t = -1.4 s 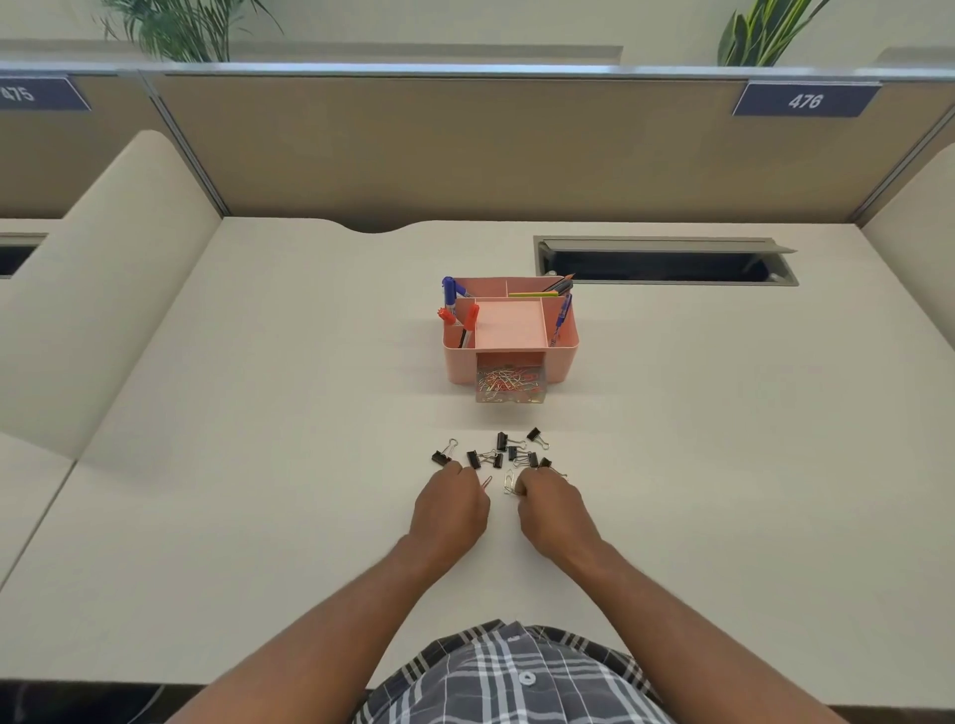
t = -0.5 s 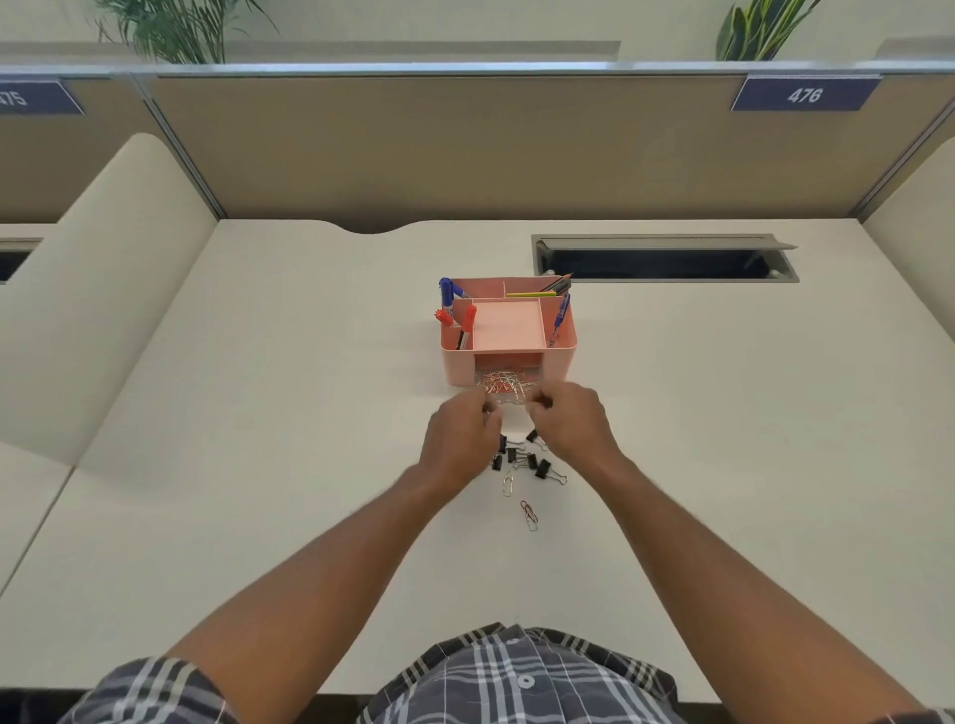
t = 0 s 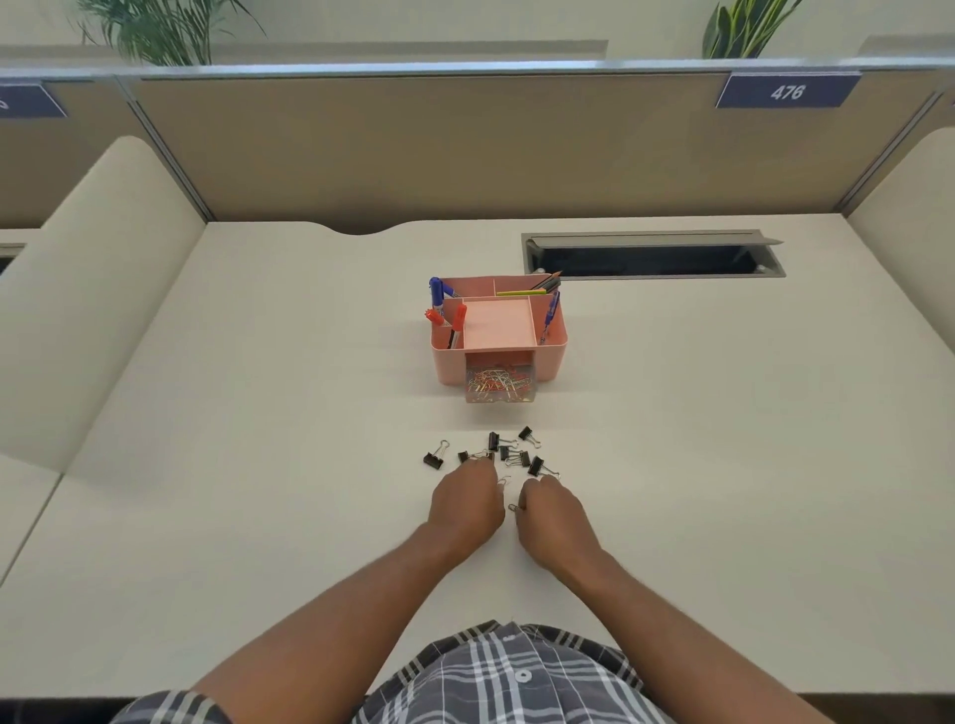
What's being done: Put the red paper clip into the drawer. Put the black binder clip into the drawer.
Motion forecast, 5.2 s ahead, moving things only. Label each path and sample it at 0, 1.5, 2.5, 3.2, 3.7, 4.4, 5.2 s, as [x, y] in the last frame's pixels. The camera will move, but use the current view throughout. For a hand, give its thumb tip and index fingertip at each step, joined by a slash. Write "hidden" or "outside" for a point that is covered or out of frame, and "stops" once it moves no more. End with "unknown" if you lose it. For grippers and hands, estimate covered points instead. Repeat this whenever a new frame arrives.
clear drawer of paper clips: [500, 385] [500, 385] [500, 385] [499, 370] [499, 359] stops
clear plastic drawer: hidden hidden hidden hidden [499, 372] [498, 373] [499, 397]
black binder clip: [464, 457] [464, 464] [458, 484] stops
left hand: [496, 481]/[489, 485] [458, 474]/[460, 470] [451, 493]/[454, 476] [481, 378]/[450, 338] [467, 362]/[434, 341] [461, 421]/[466, 404] [472, 458]/[484, 442]
right hand: [531, 506]/[529, 509] [535, 479]/[529, 469] [537, 473]/[511, 458] [521, 378]/[547, 339] [533, 362]/[566, 348] [512, 410]/[502, 379] [525, 444]/[522, 436]

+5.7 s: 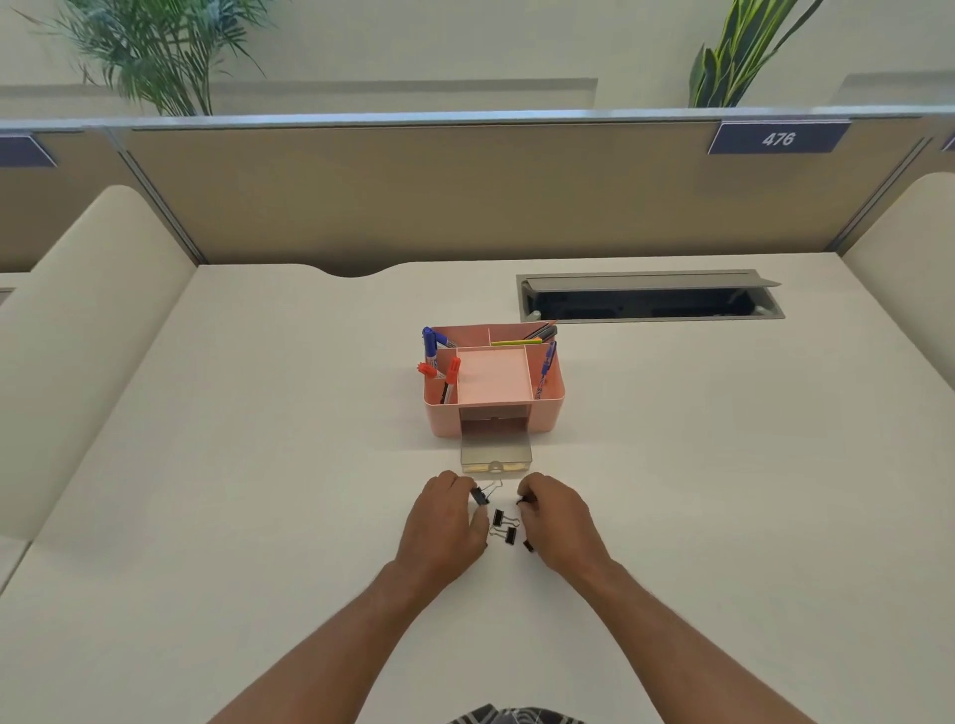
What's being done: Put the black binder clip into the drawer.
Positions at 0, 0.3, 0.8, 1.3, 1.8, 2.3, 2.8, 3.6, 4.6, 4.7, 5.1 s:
black binder clip: [423, 525] [423, 525] [423, 525] [423, 525] [423, 525] [423, 525] [423, 525] [485, 446] hidden hidden hidden
black binder clip: [452, 549] [452, 549] [452, 549] [452, 549] [452, 549] [452, 549] [452, 549] [452, 549] [467, 493] [478, 459] hidden
black binder clip: [479, 547] [479, 547] [479, 547] [479, 547] [479, 547] [479, 547] [479, 547] [479, 547] [512, 488] [521, 461] hidden
black binder clip: [480, 496] [474, 440] [469, 452] stops
black binder clip: [527, 497] [516, 437] [499, 439] [499, 439] [499, 439] [499, 439] [499, 439] hidden hidden hidden hidden
black binder clip: [498, 518] [498, 518] [498, 518] [495, 515] [478, 445] [479, 458] [479, 458] hidden hidden hidden hidden
black binder clip: [510, 534] [510, 534] [510, 534] [510, 534] [510, 534] [510, 534] [506, 525] [509, 442] hidden hidden hidden
black binder clip: [528, 545] [528, 545] [528, 545] [528, 531] [520, 434] [495, 445] [495, 445] hidden hidden hidden hidden
left hand: [481, 507]/[476, 495] [475, 448]/[468, 433] [466, 454]/[469, 446] [491, 516]/[493, 512] [478, 445]/[476, 445] [454, 446]/[460, 442] [430, 530]/[422, 524] [478, 449]/[479, 428] [466, 505]/[468, 478] [474, 481]/[477, 452] [486, 448]/[486, 424]
right hand: [529, 504]/[521, 501] [523, 441]/[515, 437] [523, 442]/[508, 440] [536, 533]/[531, 528] [512, 435]/[508, 433] [515, 441]/[507, 440] [517, 524]/[510, 523] [521, 440]/[508, 440] [519, 494]/[511, 482] [524, 467]/[518, 459] [526, 440]/[516, 440]

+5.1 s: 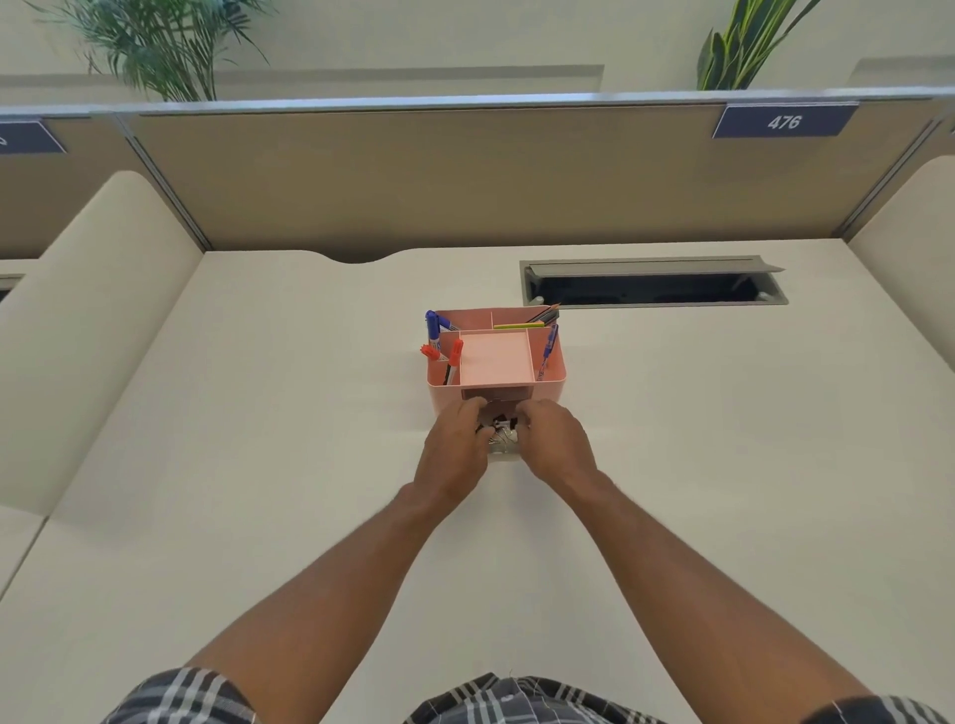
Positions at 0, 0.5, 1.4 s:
clear plastic drawer: [503, 439] [503, 439] [496, 404]
left hand: [487, 428]/[488, 405] [461, 467]/[422, 419] [468, 399]/[447, 367]
right hand: [527, 421]/[517, 421] [538, 461]/[577, 412] [523, 403]/[551, 386]

